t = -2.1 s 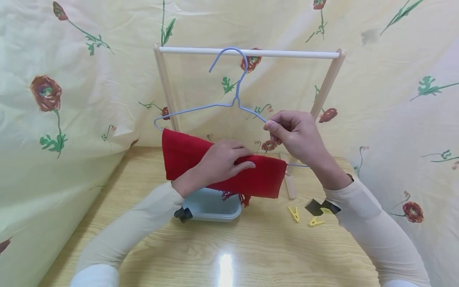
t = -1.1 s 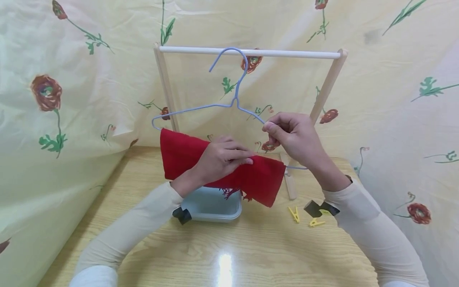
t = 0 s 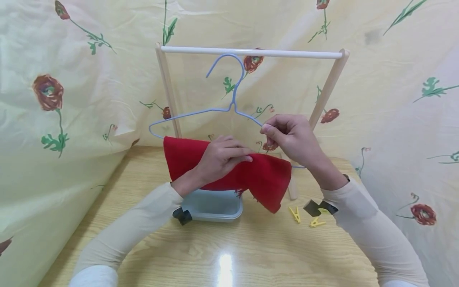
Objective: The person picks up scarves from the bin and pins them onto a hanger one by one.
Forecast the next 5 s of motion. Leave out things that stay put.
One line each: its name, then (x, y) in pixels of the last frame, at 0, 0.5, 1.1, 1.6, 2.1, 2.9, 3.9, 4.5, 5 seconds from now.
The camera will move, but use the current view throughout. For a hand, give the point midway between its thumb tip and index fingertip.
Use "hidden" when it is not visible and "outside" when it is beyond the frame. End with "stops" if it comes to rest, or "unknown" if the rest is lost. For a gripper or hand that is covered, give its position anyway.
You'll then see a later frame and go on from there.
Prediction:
blue wire hanger: (232, 107) (236, 105) (233, 112) (242, 104) (244, 106) (240, 109) (235, 116) stops
red fringed scarf: (227, 171) (232, 172) (235, 174) (239, 175) (242, 175) (239, 173) stops
left hand: (260, 158) (260, 162) (257, 161) (252, 163) (221, 158) (214, 159) (207, 125) (211, 130) (210, 128)
right hand: (270, 132) (273, 130) (270, 137) (277, 131) (280, 132) (277, 131) (272, 136) stops

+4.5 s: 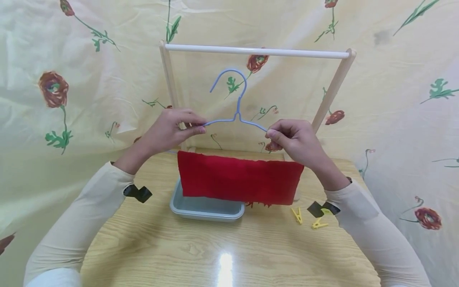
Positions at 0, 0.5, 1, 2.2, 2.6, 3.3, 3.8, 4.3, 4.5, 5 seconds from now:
blue wire hanger: (237, 116) (237, 117) (239, 115) (232, 108) (235, 108) (237, 111) (236, 111) (238, 110) stops
red fringed scarf: (240, 179) (238, 176) (239, 177) (235, 170) (238, 173) (238, 173) (238, 174) (239, 172) stops
yellow clothespin: (319, 224) (319, 224) (319, 224) (319, 224) (319, 224) (319, 224) (320, 223) (320, 206) (321, 198) (320, 181)
left hand: (213, 130) (213, 128) (215, 125) (209, 120) (211, 120) (213, 122) stops
right hand: (275, 136) (274, 137) (276, 137) (334, 176) (331, 202) (328, 221) (328, 221) (328, 203) (329, 196) (329, 181)

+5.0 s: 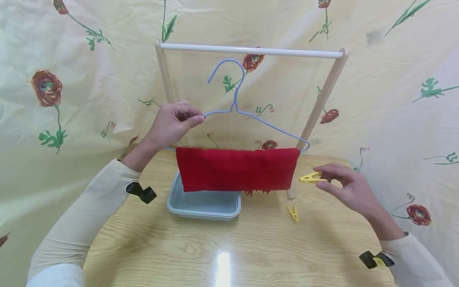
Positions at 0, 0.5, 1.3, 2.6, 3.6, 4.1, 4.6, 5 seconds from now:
blue wire hanger: (235, 107) (236, 106) (240, 104) (246, 105) (247, 106) (248, 109) (245, 108) (240, 107)
red fringed scarf: (237, 169) (238, 168) (240, 167) (247, 166) (248, 166) (249, 171) (246, 170) (240, 170)
yellow clothespin: (311, 178) (293, 162) (239, 142) (194, 149) (190, 150) (188, 145) (185, 145) (179, 144)
left hand: (211, 119) (213, 118) (218, 117) (223, 117) (224, 118) (224, 121) (222, 120) (216, 119)
right hand: (324, 179) (308, 162) (250, 139) (201, 141) (194, 141) (193, 146) (196, 147) (213, 152)

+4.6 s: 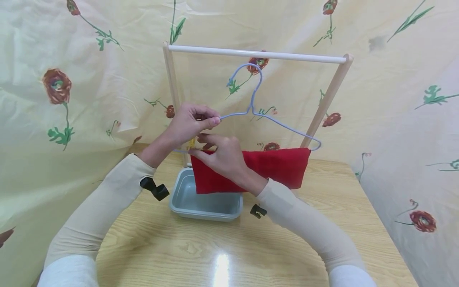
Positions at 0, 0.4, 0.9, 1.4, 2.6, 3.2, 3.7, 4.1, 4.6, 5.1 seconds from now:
blue wire hanger: (250, 109) (245, 109) (237, 108) (234, 108) (235, 112) stops
red fringed scarf: (250, 171) (245, 170) (237, 171) (234, 169) stops
yellow clothespin: (191, 144) (185, 144) (179, 141) (176, 141) stops
yellow clothespin: (296, 215) (296, 215) (296, 215) (296, 215) (296, 215) (295, 214) (294, 215) (293, 211) (296, 201) (303, 188)
left hand: (227, 121) (222, 120) (214, 117) (212, 117) (212, 120) stops
right hand: (201, 147) (219, 152) (259, 158) (296, 176) (304, 205) (301, 209) (301, 214) (303, 212) (307, 203) (315, 188)

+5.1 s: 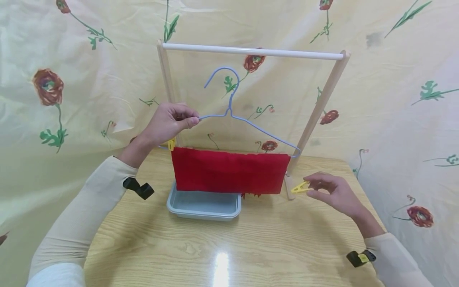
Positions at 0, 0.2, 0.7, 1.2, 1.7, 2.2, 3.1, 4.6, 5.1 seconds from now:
yellow clothespin: (301, 188) (303, 183) (304, 168) (300, 157) (296, 155) (294, 157) stops
right hand: (314, 187) (316, 182) (317, 166) (315, 158) (311, 154) (307, 156) (302, 159) (302, 156) (307, 142)

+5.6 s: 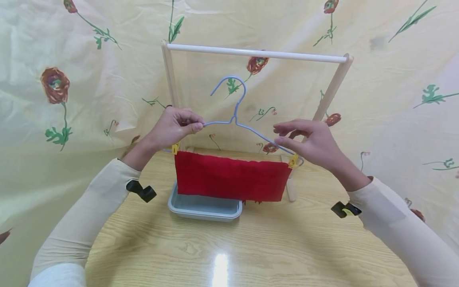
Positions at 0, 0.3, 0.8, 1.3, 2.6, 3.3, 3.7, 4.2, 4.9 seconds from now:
blue wire hanger: (235, 119) (234, 119) (234, 119) (235, 119) (252, 113) (268, 106) (275, 101) (285, 90) (283, 71)
red fringed scarf: (232, 179) (232, 178) (232, 178) (232, 176) (249, 174) (260, 170) (266, 168) (276, 160) (276, 145)
yellow clothespin: (175, 149) (175, 149) (176, 150) (177, 152) (192, 144) (204, 136) (210, 131) (221, 118) (225, 96)
yellow clothespin: (293, 162) (292, 161) (291, 161) (291, 160) hidden (324, 158) (331, 156) (342, 151) (338, 136)
left hand: (211, 126) (210, 127) (210, 128) (212, 129) (194, 111) (182, 114) (186, 116) (188, 121) (188, 122)
right hand: (284, 135) (270, 134) (265, 141) (266, 137) (284, 130) (300, 125) (308, 121) (317, 112) (312, 92)

